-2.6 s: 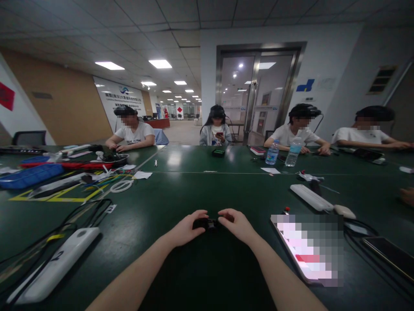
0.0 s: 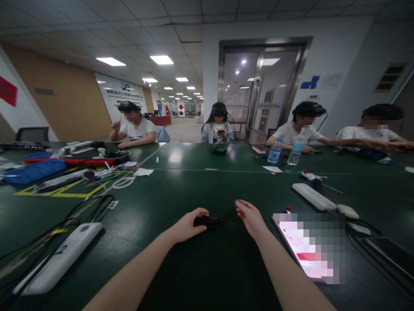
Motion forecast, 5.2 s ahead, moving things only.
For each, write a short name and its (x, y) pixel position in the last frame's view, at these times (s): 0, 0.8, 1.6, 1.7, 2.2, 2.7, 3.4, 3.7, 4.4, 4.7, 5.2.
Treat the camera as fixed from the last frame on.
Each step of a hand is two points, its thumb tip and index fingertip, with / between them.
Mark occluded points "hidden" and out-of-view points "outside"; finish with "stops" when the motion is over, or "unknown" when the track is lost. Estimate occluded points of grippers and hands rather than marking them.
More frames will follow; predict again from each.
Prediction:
small black device: (206, 222) (206, 222) (161, 198) (143, 199) (140, 200) stops
left hand: (206, 229)/(210, 214) (205, 229)/(210, 219) (157, 202)/(162, 197) (142, 201)/(143, 197) (138, 201)/(137, 197) (134, 201)/(133, 198) stops
right hand: (236, 202)/(237, 201) (213, 230)/(208, 223) (224, 216)/(221, 211) (231, 212)/(228, 208) (237, 210)/(233, 206) stops

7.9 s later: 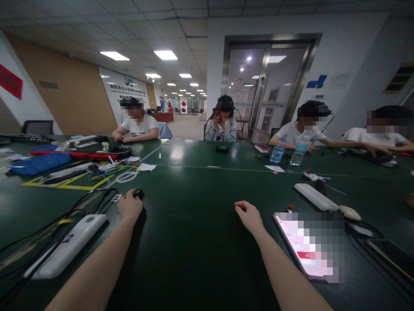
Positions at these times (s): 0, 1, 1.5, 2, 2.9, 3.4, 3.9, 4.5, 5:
small black device: (138, 194) (137, 195) (137, 195) (137, 195) (137, 195) (210, 218) (208, 221) stops
tiny metallic plug-in piece: hidden hidden hidden hidden hidden (216, 219) (214, 223) (241, 198) (241, 200)
right hand: (237, 208)/(234, 205) (237, 208)/(234, 205) (237, 208)/(234, 205) (237, 208)/(234, 205) (237, 208)/(234, 205) (234, 208)/(232, 205) (216, 229)/(213, 222) (242, 196)/(241, 197) (241, 198)/(242, 199)

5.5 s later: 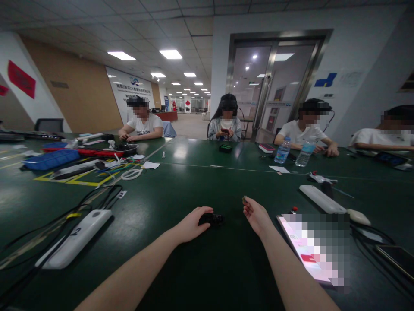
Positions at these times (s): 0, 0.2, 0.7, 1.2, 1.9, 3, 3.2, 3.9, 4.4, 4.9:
small black device: (211, 219) (211, 219) (210, 219) (210, 220) (209, 221) (211, 217) (212, 218) (152, 194) stops
tiny metallic plug-in piece: (244, 200) (244, 199) (241, 198) (216, 219) hidden hidden hidden hidden hidden hidden
left hand: (208, 226)/(213, 211) (208, 226)/(213, 211) (208, 226)/(213, 209) (208, 226)/(214, 217) (208, 227)/(213, 221) (208, 227)/(219, 221) (208, 228)/(219, 225) (150, 195)/(151, 191) (146, 196)/(146, 191) (146, 196)/(146, 191)
right hand: (245, 198)/(245, 199) (245, 197)/(245, 199) (241, 197)/(240, 196) (218, 224)/(214, 220) (218, 225)/(212, 221) (218, 222)/(214, 219) (219, 226)/(216, 222) (239, 208)/(237, 205) stops

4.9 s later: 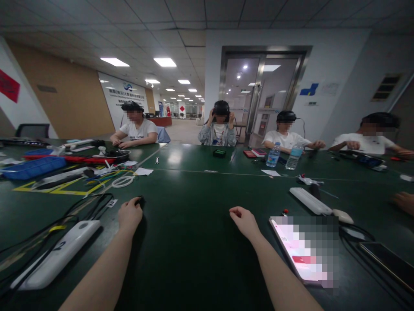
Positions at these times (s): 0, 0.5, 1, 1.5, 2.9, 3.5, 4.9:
left hand: (138, 204)/(138, 199) (138, 203)/(138, 199) (138, 204)/(138, 198) (137, 203)/(133, 198) (137, 205)/(134, 200) (137, 204)/(133, 200) (134, 204)/(126, 201)

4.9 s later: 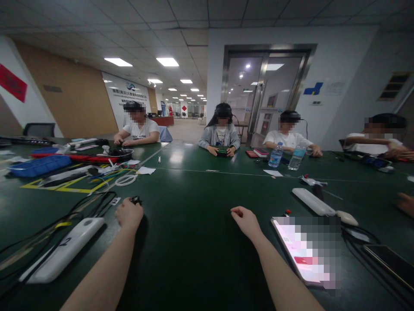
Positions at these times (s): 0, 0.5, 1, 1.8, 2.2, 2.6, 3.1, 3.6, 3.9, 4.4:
small black device: (136, 201) (203, 216) (207, 225) stops
tiny metallic plug-in piece: hidden (208, 217) (212, 226) (235, 205) (236, 205) (231, 203) (211, 227) (211, 226) hidden hidden
left hand: (137, 202)/(128, 199) (198, 220)/(201, 205) (205, 232)/(210, 216) (205, 232)/(210, 217) (205, 231)/(210, 217) (205, 232)/(210, 217) (205, 232)/(211, 222) (205, 232)/(209, 227) (205, 233)/(213, 228) (204, 234)/(215, 230)
right hand: (233, 214)/(230, 212) (232, 214)/(229, 212) (213, 233)/(211, 227) (235, 203)/(236, 204) (236, 203)/(236, 204) (231, 203)/(231, 203) (212, 232)/(209, 227) stops

